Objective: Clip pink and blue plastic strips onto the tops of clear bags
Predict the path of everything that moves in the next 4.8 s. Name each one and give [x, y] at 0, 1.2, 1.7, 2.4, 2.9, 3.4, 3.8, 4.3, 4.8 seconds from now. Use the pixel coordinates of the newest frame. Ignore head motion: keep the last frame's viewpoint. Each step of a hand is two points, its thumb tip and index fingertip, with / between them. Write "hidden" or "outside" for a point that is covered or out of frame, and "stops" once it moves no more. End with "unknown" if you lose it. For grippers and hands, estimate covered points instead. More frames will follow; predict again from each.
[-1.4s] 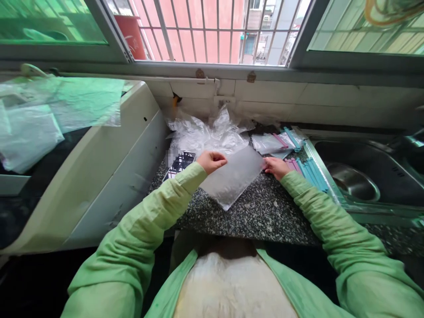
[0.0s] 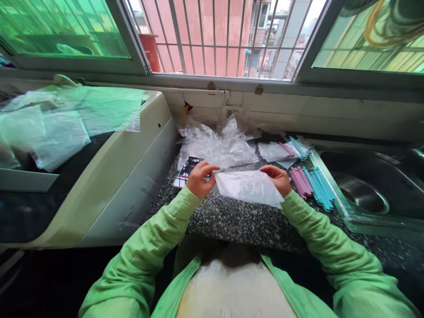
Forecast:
clear plastic bag: [248, 187] [246, 183] [243, 180] [249, 182] [250, 180] [243, 174] stops
left hand: [216, 174]/[221, 171] [225, 173]/[225, 172] [228, 170]/[230, 170] [229, 174]/[228, 177] [248, 171]/[247, 172] [239, 163]/[239, 167] [239, 159]/[239, 160] [238, 161]/[244, 160] [238, 163]/[244, 163]
right hand: [258, 175]/[258, 174] [267, 170]/[267, 169] [261, 178]/[259, 171] [267, 170]/[268, 171] [268, 172]/[268, 170] [261, 174]/[262, 176] [254, 179]/[252, 181] [249, 185]/[247, 186] [244, 187]/[243, 188]

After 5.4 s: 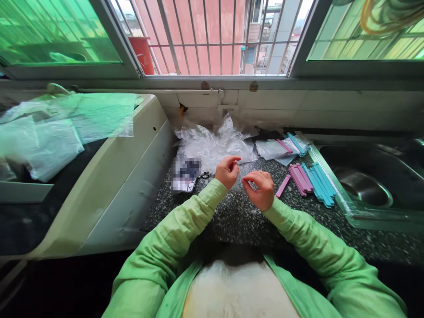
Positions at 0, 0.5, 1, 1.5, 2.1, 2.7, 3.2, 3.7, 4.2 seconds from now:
clear plastic bag: [239, 178] [238, 178] [239, 177] [239, 172] [240, 187] [234, 190] [231, 190] [232, 186] [235, 186]
left hand: [236, 164]/[242, 160] [235, 165]/[240, 160] [233, 166]/[241, 164] [231, 164]/[236, 162] [240, 178]/[240, 179] [236, 181]/[237, 183] [231, 180]/[232, 182] [232, 176]/[232, 178] [232, 177]/[232, 175]
right hand: [243, 180]/[242, 181] [239, 182]/[239, 183] [235, 186]/[240, 181] [240, 178]/[242, 180] [247, 180]/[246, 180] [246, 173]/[244, 169] [238, 174]/[238, 176] [240, 177]/[239, 175] [243, 174]/[243, 177]

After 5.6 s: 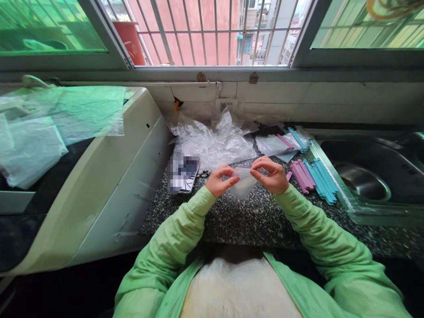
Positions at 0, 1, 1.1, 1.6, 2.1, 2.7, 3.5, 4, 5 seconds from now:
clear plastic bag: [242, 183] [245, 187] [246, 184] [249, 182] [253, 179] [248, 184] [244, 187] [243, 188] [238, 184]
left hand: [241, 177]/[238, 177] [243, 184]/[238, 187] [243, 184]/[238, 189] [242, 184]/[237, 190] [242, 185]/[235, 193] [244, 186]/[238, 192] [242, 185]/[239, 190] [243, 187]/[238, 190] [235, 177]/[233, 184]
right hand: [250, 170]/[252, 173] [250, 171]/[251, 173] [252, 169]/[253, 171] [255, 165]/[257, 168] [260, 161]/[261, 164] [252, 168]/[254, 171] [247, 173]/[250, 176] [246, 174]/[248, 178] [248, 172]/[251, 175]

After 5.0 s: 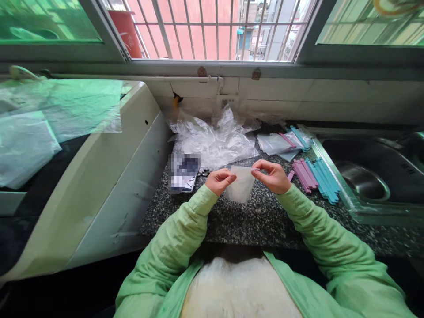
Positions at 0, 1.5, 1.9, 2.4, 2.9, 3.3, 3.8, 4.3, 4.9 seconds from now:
clear plastic bag: [240, 184] [233, 178] [233, 178] [232, 177] [232, 177] [233, 181] [232, 184] [233, 188] [233, 187]
pink plastic sealing clip: [290, 178] [290, 178] [290, 178] [290, 178] [290, 178] [287, 183] [253, 171] [229, 173] [243, 165]
left hand: [238, 176]/[236, 183] [225, 167]/[224, 168] [225, 167]/[225, 168] [224, 165]/[223, 166] [226, 166]/[222, 170] [228, 168]/[224, 173] [233, 171]/[228, 176] [240, 176]/[235, 179] [238, 174]/[235, 177]
right hand: [251, 171]/[254, 174] [242, 181]/[245, 183] [243, 180]/[245, 184] [242, 187]/[245, 190] [274, 182]/[279, 186] [279, 181]/[289, 185] [267, 174]/[267, 172] [246, 183]/[247, 181] [249, 180]/[249, 179]

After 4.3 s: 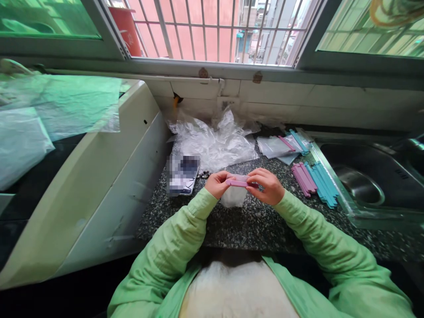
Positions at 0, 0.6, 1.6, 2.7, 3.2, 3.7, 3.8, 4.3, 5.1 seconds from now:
pink plastic sealing clip: [240, 182] [247, 176] stops

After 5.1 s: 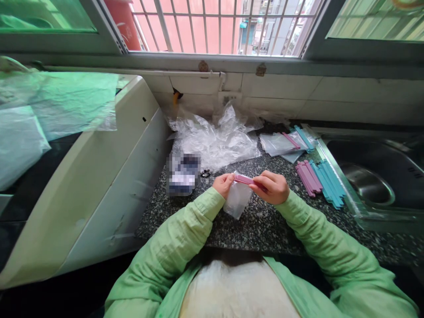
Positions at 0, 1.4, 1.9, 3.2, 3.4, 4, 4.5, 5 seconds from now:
clear plastic bag: [237, 198] [236, 193] [234, 192] [231, 189] stops
pink plastic sealing clip: [244, 179] [251, 179] [254, 179] [260, 177] [261, 177] [260, 174] [259, 175] [260, 178]
left hand: [238, 173]/[237, 181] [234, 169]/[232, 176] [232, 168]/[231, 175] [227, 164]/[227, 172] [226, 163]/[228, 172] [224, 162]/[226, 170] [224, 162]/[223, 173] [226, 164]/[223, 176]
right hand: [251, 185]/[253, 183] [264, 180]/[264, 178] [267, 179]/[269, 178] [275, 177]/[277, 177] [277, 178]/[278, 177] [281, 175]/[279, 175] [277, 176]/[276, 175] [257, 183]/[258, 177]

